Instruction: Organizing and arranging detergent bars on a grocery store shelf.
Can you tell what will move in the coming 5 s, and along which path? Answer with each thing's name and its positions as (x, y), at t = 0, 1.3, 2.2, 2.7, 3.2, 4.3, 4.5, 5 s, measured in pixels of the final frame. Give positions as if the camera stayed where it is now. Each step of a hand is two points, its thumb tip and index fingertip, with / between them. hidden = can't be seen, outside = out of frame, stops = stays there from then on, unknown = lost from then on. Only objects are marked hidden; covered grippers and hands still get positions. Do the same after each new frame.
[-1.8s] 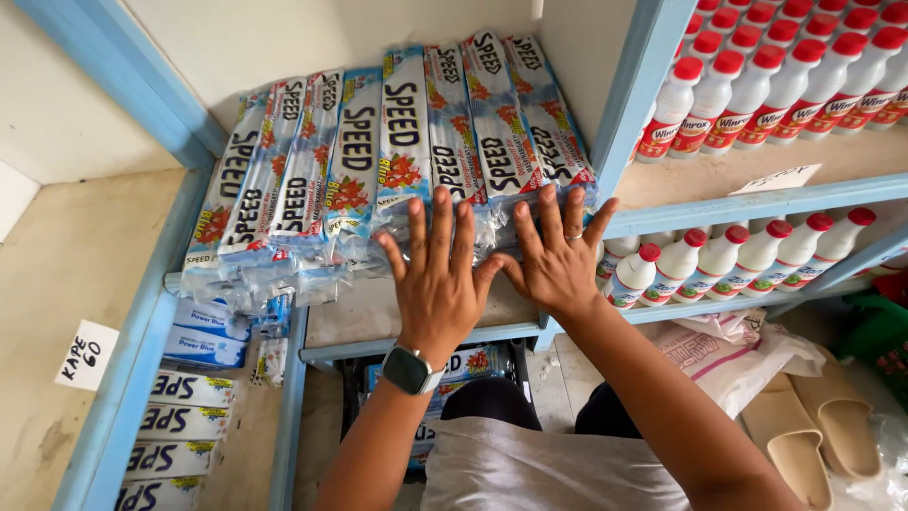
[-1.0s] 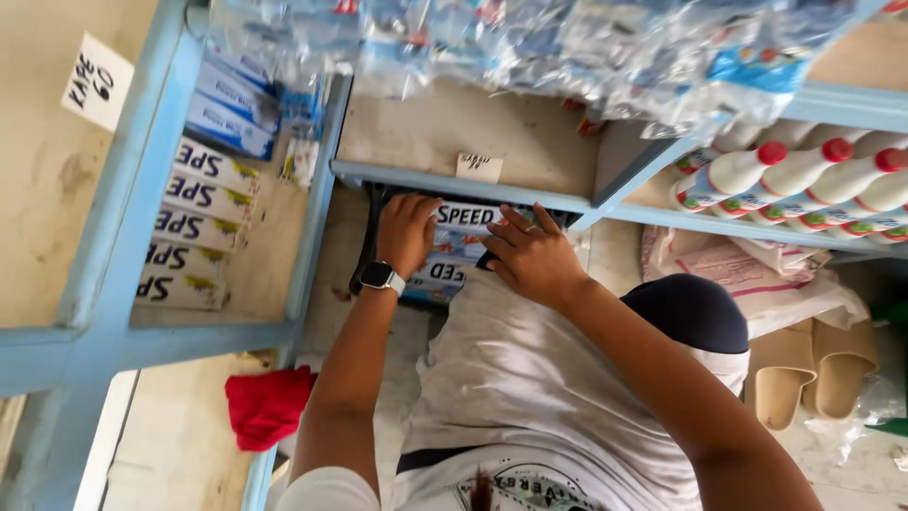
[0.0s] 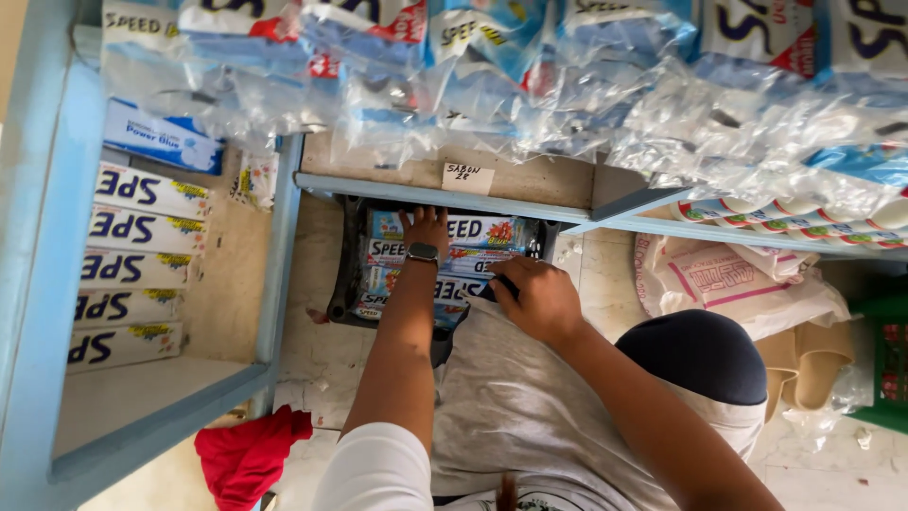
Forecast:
blue and white Speed detergent bar: (451, 229) (425, 325) (801, 393) hidden hidden outside outside outside
left hand: (449, 235)/(445, 201) (401, 341)/(387, 319) (486, 436)/(454, 389) (469, 177)/(479, 108) (585, 197)/(556, 101) outside outside (810, 56)/outside
right hand: (495, 283)/(494, 272) (443, 396)/(427, 349) (514, 310)/(463, 233) (659, 337)/(542, 180) (661, 238)/(796, 136) (660, 121)/(787, 4) (677, 126)/(808, 12) (725, 115)/(871, 1)

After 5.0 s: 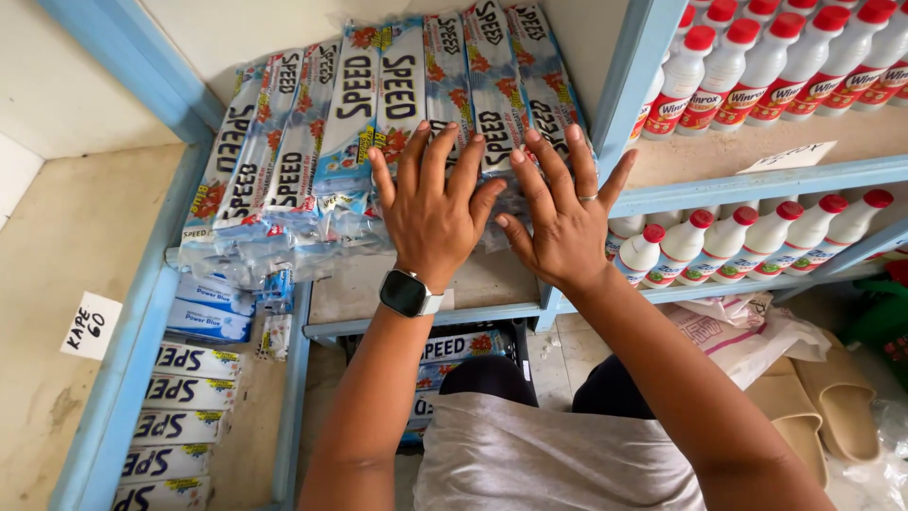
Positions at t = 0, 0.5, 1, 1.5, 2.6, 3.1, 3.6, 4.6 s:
red and white Speed detergent bar: hidden hidden (417, 370) (421, 369) (496, 424) (569, 493) outside (160, 178)
left hand: (502, 177)/(476, 139) (457, 279)/(466, 250) (418, 400)/(414, 375) (435, 385)/(426, 365) (451, 435)/(432, 406) outside (356, 470)/(261, 485) (325, 242)/(252, 206)
right hand: (496, 211)/(520, 149) (464, 314)/(458, 277) (445, 405)/(438, 384) (446, 395)/(442, 380) (451, 434)/(432, 392) (518, 265)/(487, 278) (272, 282)/(241, 281) (389, 259)/(386, 222)

